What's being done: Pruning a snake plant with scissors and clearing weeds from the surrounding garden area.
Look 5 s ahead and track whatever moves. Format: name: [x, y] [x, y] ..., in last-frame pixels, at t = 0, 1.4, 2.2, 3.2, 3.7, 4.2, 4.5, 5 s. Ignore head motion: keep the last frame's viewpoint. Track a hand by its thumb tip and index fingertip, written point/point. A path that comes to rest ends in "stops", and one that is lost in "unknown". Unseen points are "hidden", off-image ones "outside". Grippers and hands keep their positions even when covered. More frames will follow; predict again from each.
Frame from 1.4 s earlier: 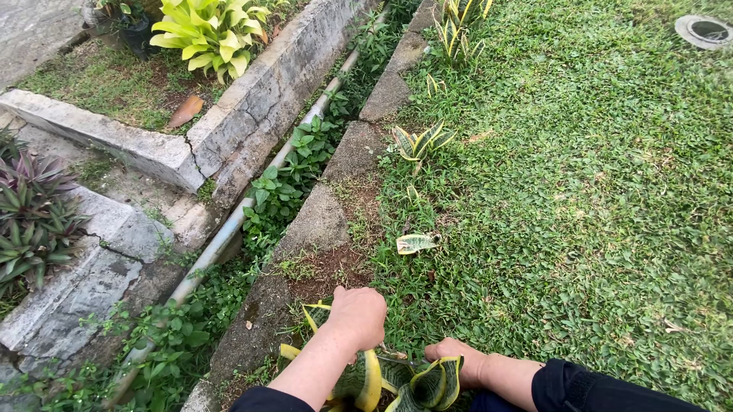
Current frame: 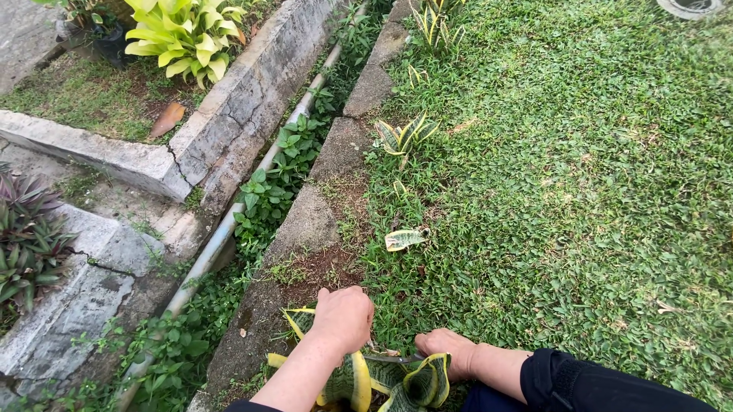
metal scissors with grey handles: [395, 357] [397, 355] [401, 351] [597, 285] outside [464, 240] [381, 239] [386, 227]
dry brown leaf strip: hidden hidden [383, 332] [492, 315] outside hidden hidden hidden
left hand: [360, 329]/[364, 333] [359, 328]/[365, 329] [358, 321]/[363, 320] [446, 355]/[424, 283] [305, 294]/[303, 274] [199, 293]/[199, 280] [188, 312]/[194, 299] [200, 309]/[209, 299]
right hand: [423, 374]/[430, 356] [406, 385]/[414, 353] [411, 379]/[422, 346] [546, 329]/[558, 289] outside [464, 261]/[480, 235] [393, 254]/[396, 227] [391, 248]/[401, 226]

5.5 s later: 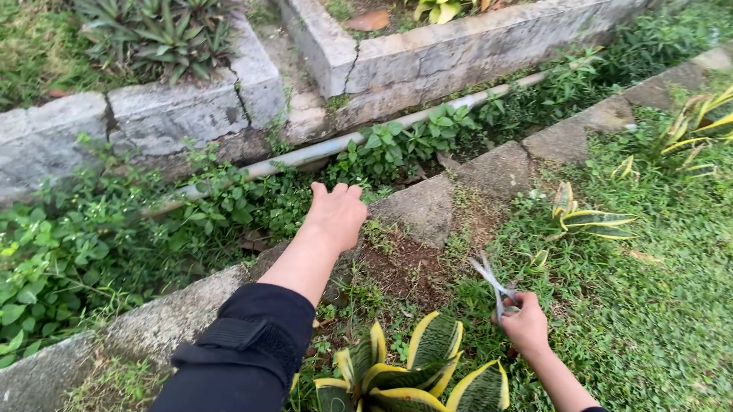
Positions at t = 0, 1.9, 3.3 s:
metal scissors with grey handles: [497, 290] [516, 342] [501, 335]
left hand: [343, 232]/[349, 223] [501, 302]/[500, 298] [511, 305]/[503, 312]
right hand: [494, 316]/[516, 301] [515, 340]/[508, 364] [497, 337]/[497, 369]

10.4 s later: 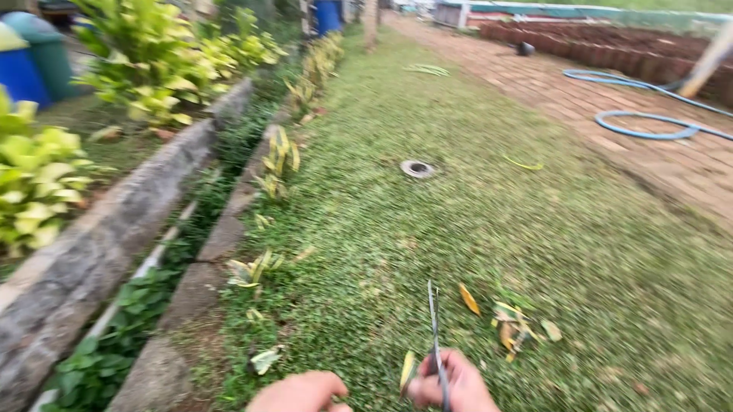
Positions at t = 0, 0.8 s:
metal scissors with grey handles: [436, 343] outside
left hand: [338, 411]/[335, 399] [117, 399]/[111, 400]
right hand: [418, 381]/[426, 369] [609, 406]/outside

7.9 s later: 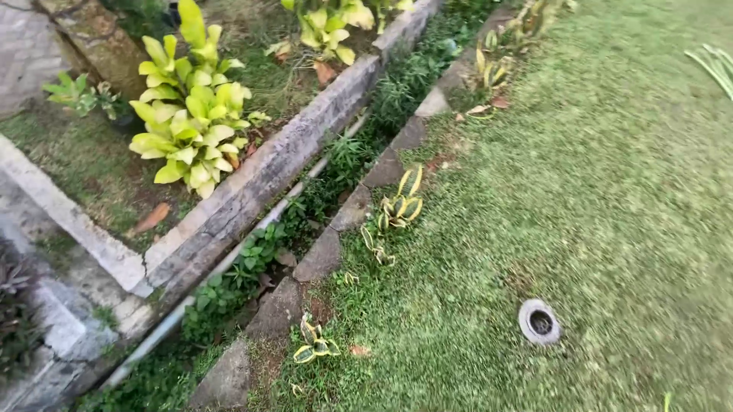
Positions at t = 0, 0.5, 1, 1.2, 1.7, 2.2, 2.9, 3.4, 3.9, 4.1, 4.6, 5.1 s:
metal scissors with grey handles: hidden hidden [445, 255] [411, 267] [370, 310] [332, 341] [320, 346] [321, 344] [319, 345] [319, 344] [321, 347] [339, 338]
short mottled snake plant leaf: [308, 330] [308, 330] [308, 330] [308, 330] [308, 330] [287, 366] [279, 372] [279, 376] [279, 376] [278, 377] [279, 376] [261, 375]

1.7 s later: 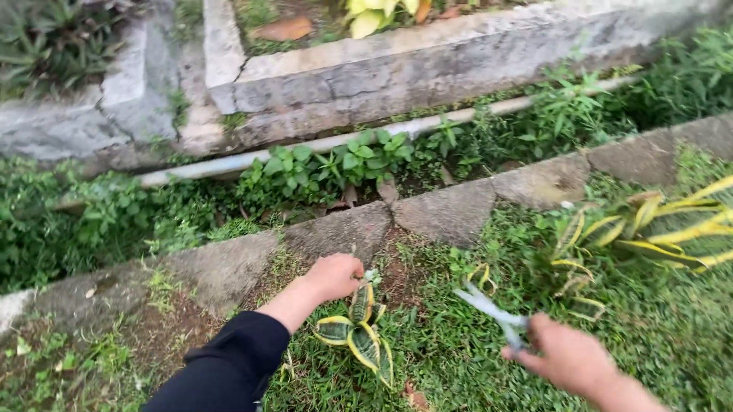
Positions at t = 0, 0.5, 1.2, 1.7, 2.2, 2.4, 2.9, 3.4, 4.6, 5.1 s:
metal scissors with grey handles: [500, 317] [399, 312] [376, 305] [379, 302] [375, 301] [375, 300] [374, 307] [411, 317] hidden hidden
short mottled snake plant leaf: [362, 301] [362, 305] [356, 306] [354, 310] [356, 309] [352, 310] [352, 310] [335, 273] hidden hidden
left hand: [353, 282]/[358, 276] [361, 291]/[359, 286] [357, 290]/[361, 290] [355, 289]/[362, 291] [355, 288]/[362, 290] [355, 286]/[362, 289] [359, 304]/[365, 293] [332, 257]/[335, 254] [335, 347]/[334, 342] [335, 357]/[337, 357]
right hand: [505, 353]/[536, 339] [399, 337]/[435, 315] [387, 330]/[407, 291] [393, 323]/[410, 294] [391, 315]/[401, 297] [391, 316]/[400, 299] [382, 322]/[396, 309] [416, 343]/[444, 330] unknown

